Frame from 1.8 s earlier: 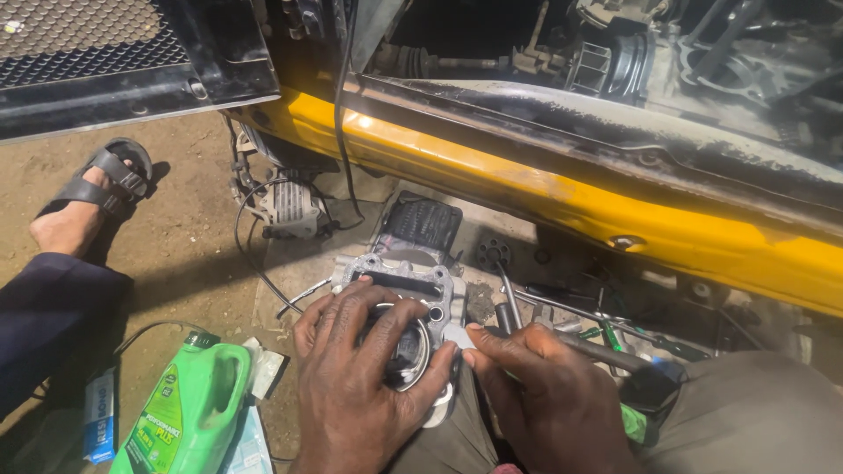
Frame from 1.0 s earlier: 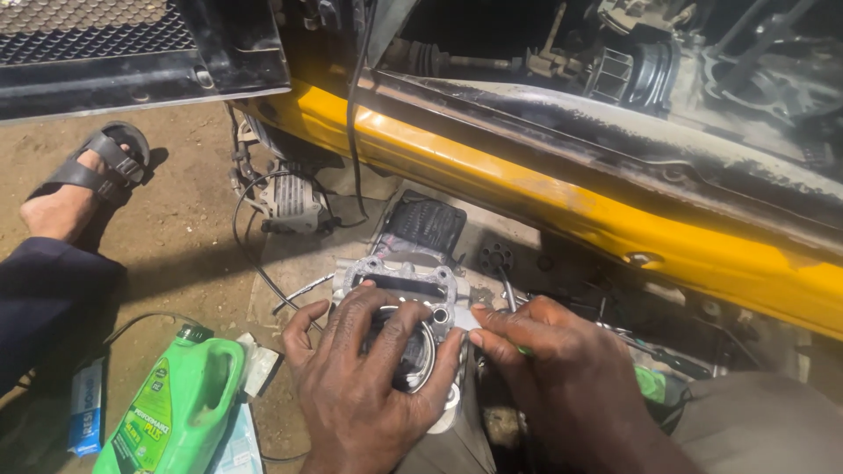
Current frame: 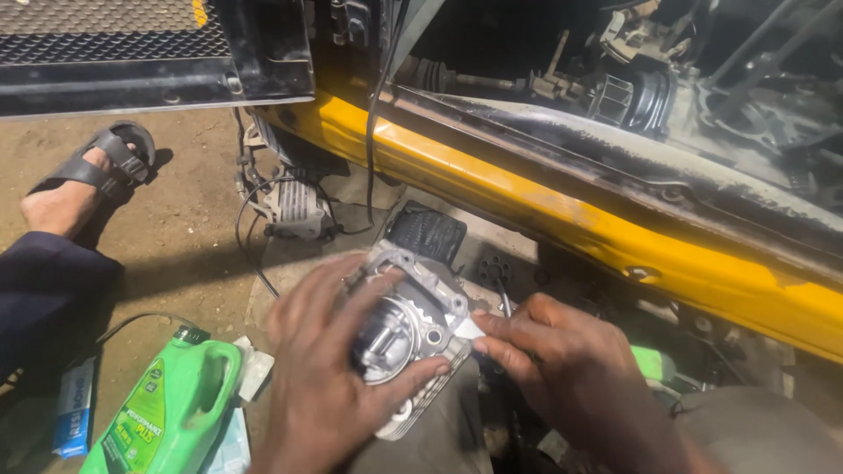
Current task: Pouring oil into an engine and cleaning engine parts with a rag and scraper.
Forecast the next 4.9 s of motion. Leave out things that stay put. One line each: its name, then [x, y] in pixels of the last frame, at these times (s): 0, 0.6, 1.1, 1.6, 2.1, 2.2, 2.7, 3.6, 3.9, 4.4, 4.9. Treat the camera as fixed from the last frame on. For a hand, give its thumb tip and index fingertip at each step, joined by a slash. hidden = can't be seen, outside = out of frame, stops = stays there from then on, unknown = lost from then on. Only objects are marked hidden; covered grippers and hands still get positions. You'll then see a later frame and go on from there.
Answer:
aluminium engine cylinder block with piston: [402, 336] [391, 323] [395, 313] [395, 313] [391, 312] [391, 312] [396, 309] stops
green-handled scraper knife: [540, 342] [546, 343] [555, 338] [551, 333] [545, 334] [543, 334] [539, 333] [538, 284] [545, 293] [545, 282] [538, 276]
left hand: [446, 380]/[405, 297] [442, 379]/[372, 286] [428, 390]/[391, 275] [411, 395]/[403, 271] [404, 395]/[402, 276] [404, 394]/[400, 275] [421, 393]/[408, 269] [414, 399]/[407, 271] [418, 397]/[409, 270] [420, 396]/[409, 269] [424, 393]/[410, 267]
right hand: [486, 347]/[480, 319] [488, 355]/[487, 331] [495, 358]/[493, 335] [495, 363]/[484, 333] [491, 362]/[480, 334] [491, 366]/[478, 339] [489, 354]/[479, 333] [473, 309]/[466, 287] [490, 309]/[479, 287] [473, 290]/[469, 272] [473, 285]/[471, 270]

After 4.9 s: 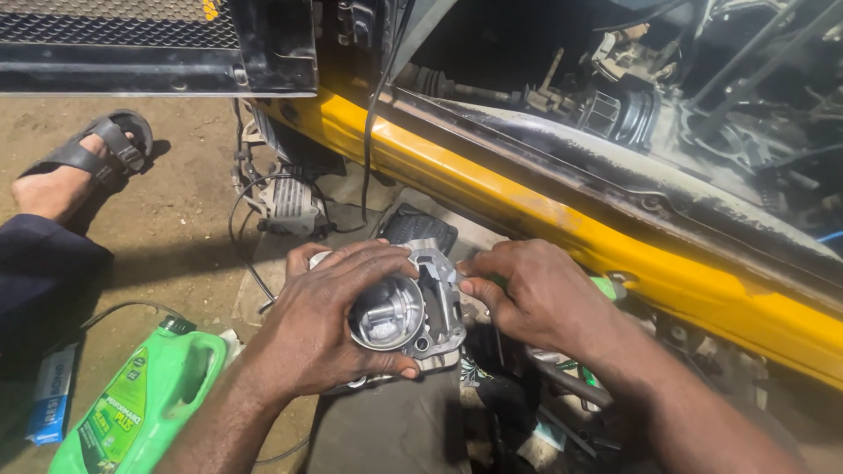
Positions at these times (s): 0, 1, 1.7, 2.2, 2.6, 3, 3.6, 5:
aluminium engine cylinder block with piston: [395, 312] [384, 309] [421, 302] [432, 305] [432, 307] [419, 306] [431, 307] [430, 306]
green-handled scraper knife: [527, 280] [511, 310] [537, 361] [553, 349] [567, 332] [557, 343] [557, 347] [538, 358]
left hand: [415, 389]/[406, 267] [409, 308]/[360, 241] [440, 317]/[424, 250] [445, 321]/[432, 255] [436, 328]/[435, 262] [442, 306]/[399, 239] [445, 334]/[463, 263] [463, 283]/[463, 264]
right hand: [465, 287]/[464, 273] [464, 312]/[462, 295] [489, 350]/[491, 334] [504, 338]/[504, 322] [512, 327]/[503, 310] [499, 356]/[491, 336] [488, 371]/[482, 346] [498, 356]/[500, 367]

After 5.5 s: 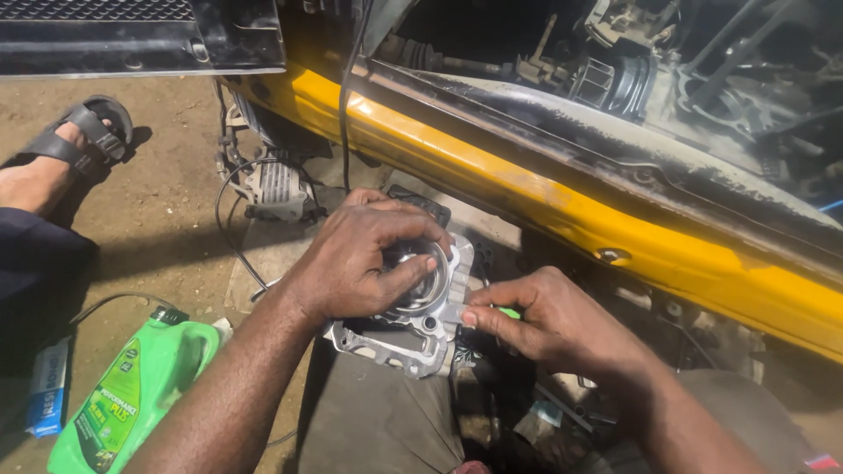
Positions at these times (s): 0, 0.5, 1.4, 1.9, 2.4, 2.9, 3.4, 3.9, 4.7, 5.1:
aluminium engine cylinder block with piston: [408, 292] [408, 294] [377, 303] [376, 304] [391, 309] [398, 312] [395, 308] [394, 308] [403, 305] [410, 307]
green-handled scraper knife: [507, 313] [502, 346] [531, 311] [526, 311] [586, 343] [518, 323] [526, 287] [517, 289] [557, 241] [571, 242]
left hand: [436, 268]/[443, 246] [408, 267]/[440, 242] [342, 276]/[338, 248] [346, 285]/[356, 243] [370, 289]/[372, 254] [381, 279]/[379, 254] [376, 278]/[378, 253] [371, 281]/[377, 251] [385, 302]/[387, 257] [379, 303]/[389, 252]
right hand: [468, 326]/[467, 327] [467, 363]/[465, 357] [494, 299]/[494, 274] [473, 292]/[475, 295] [538, 360]/[554, 323] [513, 315]/[494, 277] [473, 291]/[474, 272] [480, 295]/[499, 275] [491, 282]/[447, 267] [491, 288]/[467, 263]

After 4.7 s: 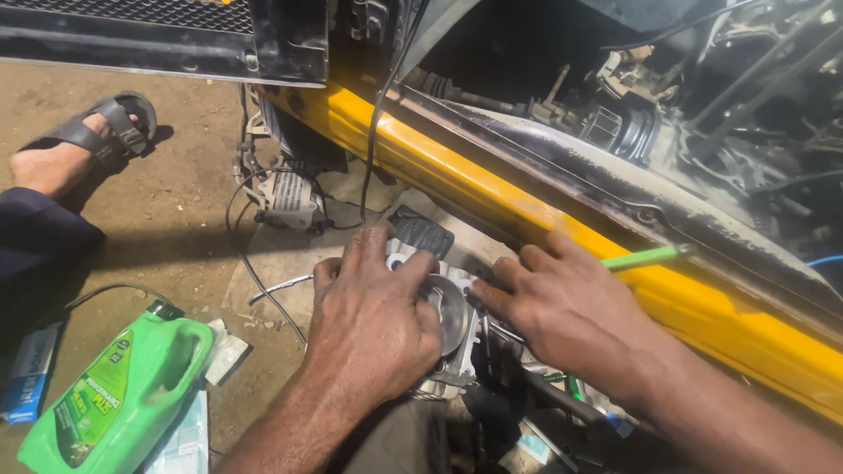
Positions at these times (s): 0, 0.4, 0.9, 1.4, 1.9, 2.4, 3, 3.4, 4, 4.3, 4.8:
green-handled scraper knife: [586, 270] [603, 271] [577, 244] [569, 256] [558, 354] [548, 335] [542, 339] [540, 353] [535, 377] [522, 381] [529, 380]
left hand: [418, 311]/[422, 269] [412, 312]/[424, 264] [412, 310]/[424, 259] [403, 305]/[415, 262] [399, 295]/[418, 262] [427, 294]/[428, 272] [419, 272]/[425, 273] [416, 270]/[423, 273] [419, 275]/[421, 272] stops
right hand: [519, 303]/[476, 284] [522, 308]/[499, 282] [504, 289]/[482, 281] [479, 323]/[482, 305] [532, 365]/[510, 327] [492, 323]/[487, 303] [484, 325]/[480, 308] [480, 338]/[478, 326] [468, 366]/[467, 350] [461, 373]/[465, 360] [449, 358]/[456, 359]

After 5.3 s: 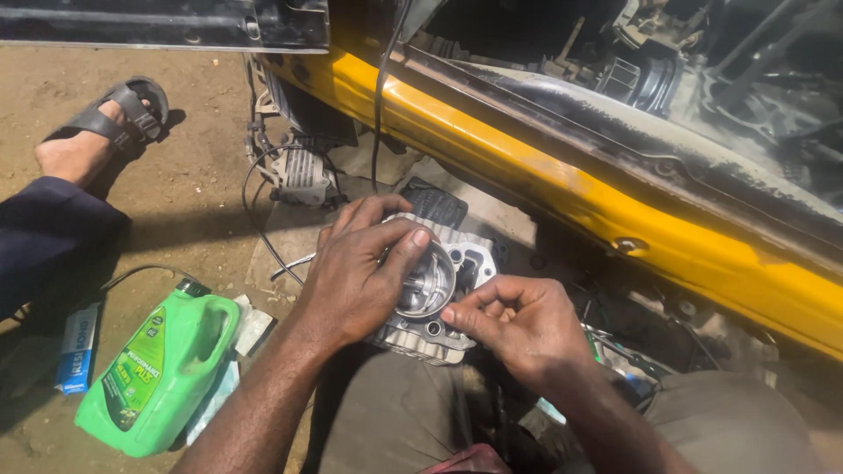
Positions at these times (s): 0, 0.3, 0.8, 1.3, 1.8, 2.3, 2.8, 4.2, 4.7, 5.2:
green-handled scraper knife: [533, 336] [531, 329] [522, 350] [514, 370] [509, 360] [525, 347] [539, 325] [541, 282] [549, 295] [557, 300]
left hand: [421, 237]/[420, 232] [420, 237]/[421, 232] [420, 238]/[420, 232] [418, 239]/[419, 236] [415, 238]/[413, 233] [416, 240]/[414, 236] [415, 240]/[414, 237] [359, 245]/[391, 227] [366, 246]/[390, 226] [374, 246]/[392, 225]
right hand: [452, 320]/[452, 317] [468, 329]/[463, 311] [461, 347]/[458, 330] [473, 354]/[469, 329] [473, 343]/[473, 322] [481, 324]/[474, 307] [529, 288]/[520, 274] [512, 326]/[465, 303] [508, 311]/[474, 298] [498, 313]/[479, 292]

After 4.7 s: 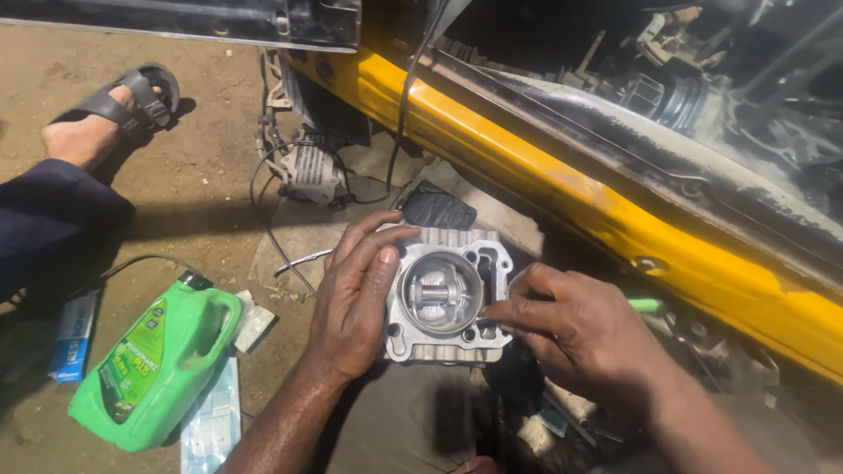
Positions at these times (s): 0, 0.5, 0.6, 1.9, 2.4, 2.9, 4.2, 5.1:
green-handled scraper knife: [560, 311] [567, 316] [572, 314] [568, 326] stops
left hand: [390, 253]/[413, 233] [398, 253]/[414, 232] [399, 253]/[414, 232] [381, 240]/[380, 210] [379, 225]/[369, 213] [792, 419]/[758, 305] outside outside
right hand: [527, 326]/[493, 311] [517, 328]/[499, 305] [515, 330]/[499, 304] [607, 349]/[602, 347] [709, 422]/[702, 409] outside outside outside

